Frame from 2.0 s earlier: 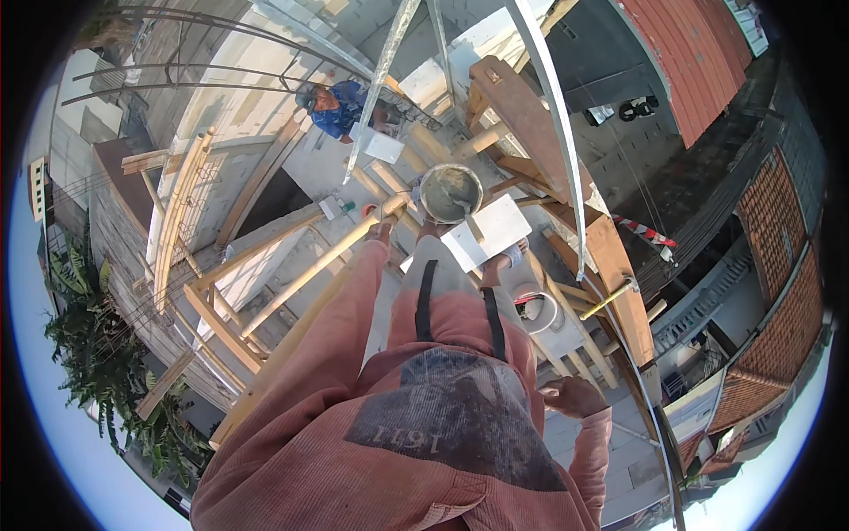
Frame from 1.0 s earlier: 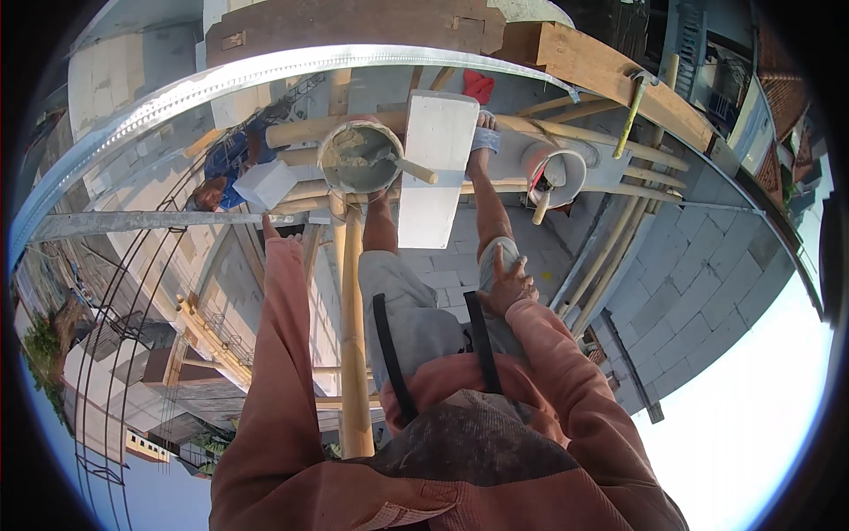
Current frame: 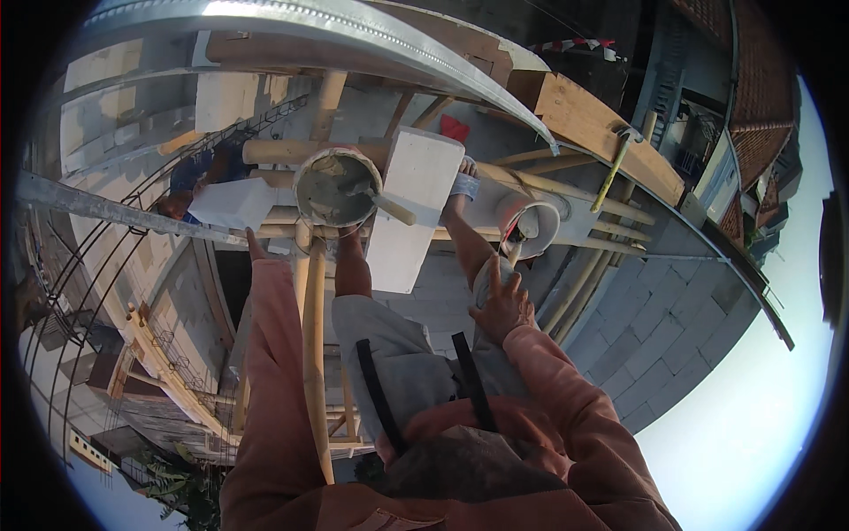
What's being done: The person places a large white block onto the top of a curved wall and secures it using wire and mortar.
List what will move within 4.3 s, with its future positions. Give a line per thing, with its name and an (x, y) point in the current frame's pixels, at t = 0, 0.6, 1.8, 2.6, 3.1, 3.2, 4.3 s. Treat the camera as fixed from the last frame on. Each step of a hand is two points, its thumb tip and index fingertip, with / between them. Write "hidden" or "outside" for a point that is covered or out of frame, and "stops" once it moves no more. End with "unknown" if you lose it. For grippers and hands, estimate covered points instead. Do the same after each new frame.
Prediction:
large white block: (233, 203) (259, 197) (272, 192) (256, 218) (242, 255) (243, 266) (418, 319)
left hand: (248, 224)/(256, 234) (260, 208)/(266, 216) (248, 189)/(264, 190) (212, 231)/(238, 223) (194, 278)/(226, 263) (192, 297)/(226, 284) (481, 494)/(451, 448)
right hand: (473, 308)/(495, 250) (509, 285)/(521, 224) unknown

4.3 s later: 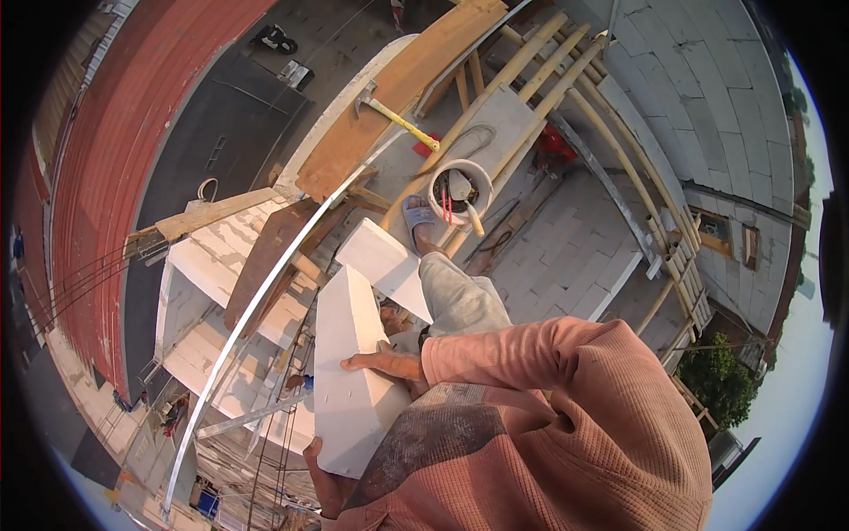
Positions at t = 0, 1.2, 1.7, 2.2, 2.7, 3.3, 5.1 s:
large white block: (356, 365) (508, 175) (508, 148) (531, 132) (537, 133) (536, 127) (540, 113)
left hand: (307, 436)/(332, 423) (483, 160)/(494, 188) (493, 121)/(493, 141) (521, 113)/(528, 131) (533, 110)/(533, 131) (431, 143)/(422, 165) (408, 111)/(400, 124)
right hand: (351, 350)/(372, 345) (534, 160)/(508, 175) (524, 133)/(505, 140) (558, 110)/(558, 132) (561, 116)/(571, 135) (566, 101)/(580, 126) (567, 91)/(584, 113)

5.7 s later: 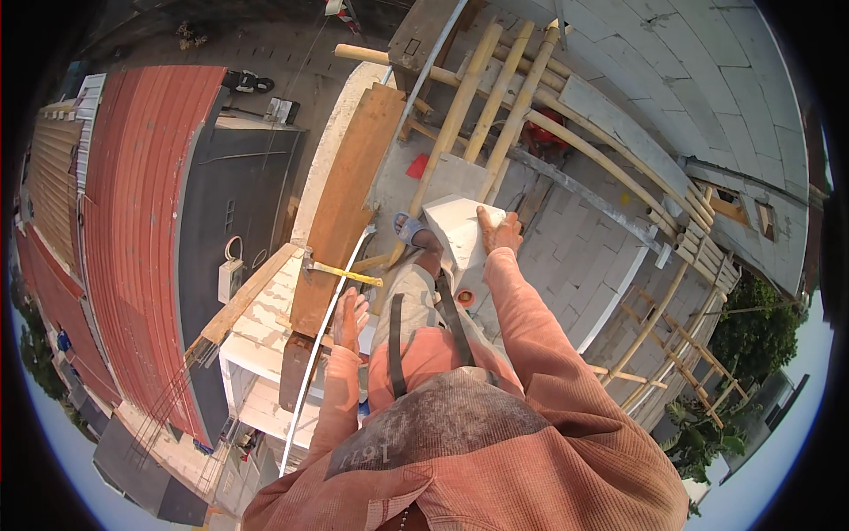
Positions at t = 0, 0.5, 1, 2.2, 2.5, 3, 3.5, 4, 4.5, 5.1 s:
large white block: (464, 235) (466, 236) (457, 217) (473, 227) (481, 218) (491, 195) (494, 192) (490, 202) (483, 207) (477, 213)
left hand: (349, 287)/(352, 284) (428, 245)/(433, 244) (483, 239)/(454, 224) (450, 239)/(445, 240) (455, 225)/(454, 240) (472, 210)/(468, 215) (475, 222)/(446, 200) (473, 222)/(452, 193) (457, 236)/(436, 198) (430, 207)/(448, 223)

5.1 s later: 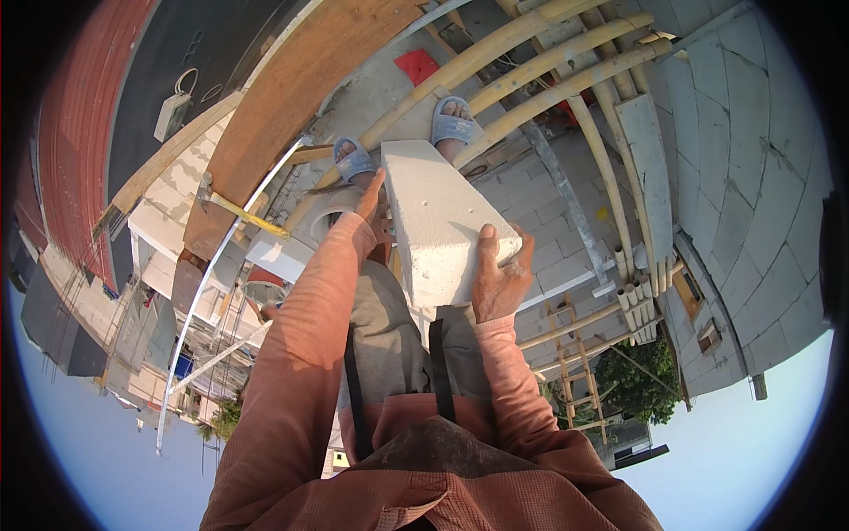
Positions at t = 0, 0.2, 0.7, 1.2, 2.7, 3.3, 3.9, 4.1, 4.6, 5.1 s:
large white block: (440, 220) (440, 224) (430, 222) (459, 220) (491, 206) (301, 58) outside outside outside outside
left hand: (384, 166)/(400, 186) (391, 166)/(405, 190) (395, 153)/(411, 177) (402, 159)/(408, 175) (433, 235)/(421, 162) (257, 197)/(185, 121) (329, 45)/outside (346, 29)/outside (365, 31)/outside (386, 40)/outside
right hand: (485, 224)/(506, 225) (479, 227)/(502, 226) (462, 237)/(488, 229) (499, 225)/(518, 221) (640, 146)/(606, 154) (518, 13)/(455, 20) (429, 242)/(428, 227) (428, 240)/(428, 226) (429, 236)/(429, 222) (439, 230)/(439, 215)

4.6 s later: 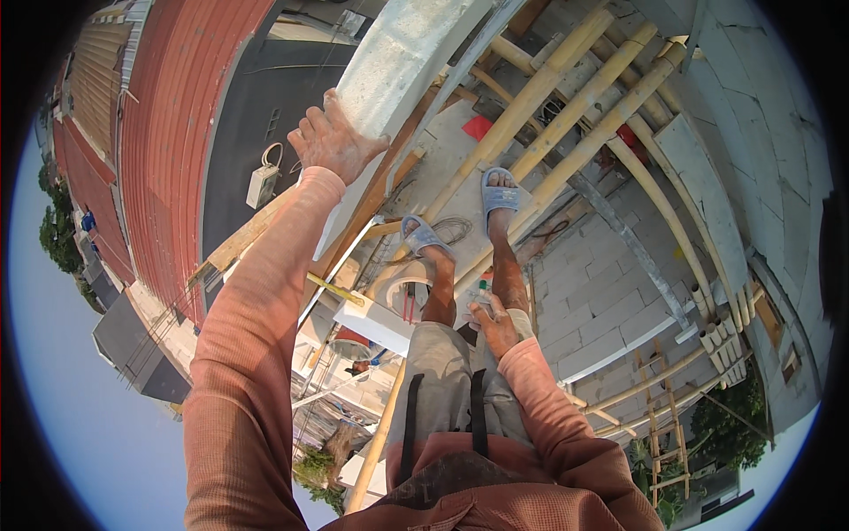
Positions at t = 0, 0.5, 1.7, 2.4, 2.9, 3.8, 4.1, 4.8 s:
large white block: (382, 86) (365, 109) (363, 141) stops
mortar bucket with trowel: (352, 345) (352, 345) (352, 345) (352, 345) (352, 345) (352, 345) (353, 346) (330, 371)
left hand: (382, 139)/(328, 92) (393, 148)/(325, 106) (431, 374)/(438, 356) (440, 385)/(464, 369) (438, 431)/(457, 419) (376, 360)/(387, 356) (371, 358)/(382, 351) (339, 392)/(344, 393)
right hand: (473, 301)/(476, 289) (479, 296)/(484, 282) (425, 295)/(449, 276) (467, 288)/(477, 265) (466, 330)/(457, 300) (453, 356)/(454, 332) (449, 358)/(452, 334) (444, 360)/(447, 336)

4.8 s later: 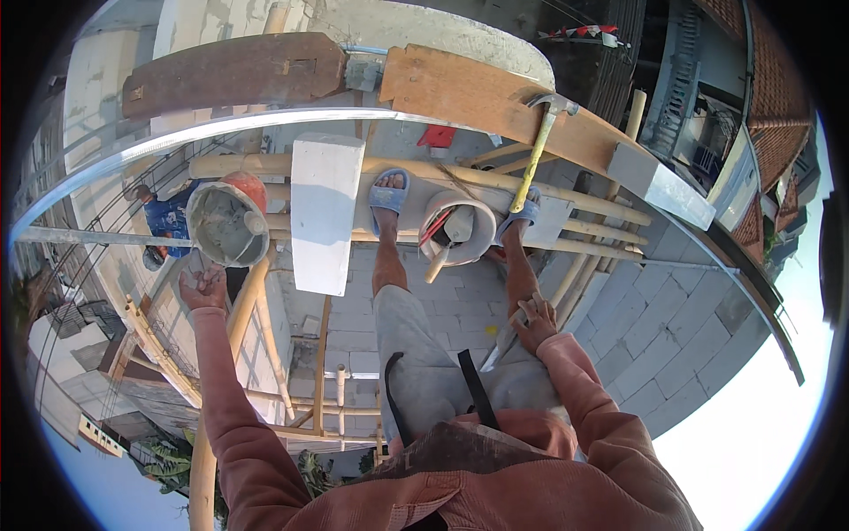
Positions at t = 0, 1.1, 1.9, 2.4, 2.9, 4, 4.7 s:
mortar bucket with trowel: (228, 222) (609, 282) (628, 297) (620, 304) (627, 318) (648, 270) (627, 256)
left hand: (182, 265)/(193, 273) (591, 322)/(580, 323) (653, 192)/(678, 188) (651, 187)/(678, 187) unknown
right hand: (513, 320)/(521, 298) (542, 357)/(541, 327) (604, 305)/(592, 313) (596, 311)/(585, 322) (602, 324)/(595, 332) (641, 269)/(631, 264) (618, 250)/(607, 249)

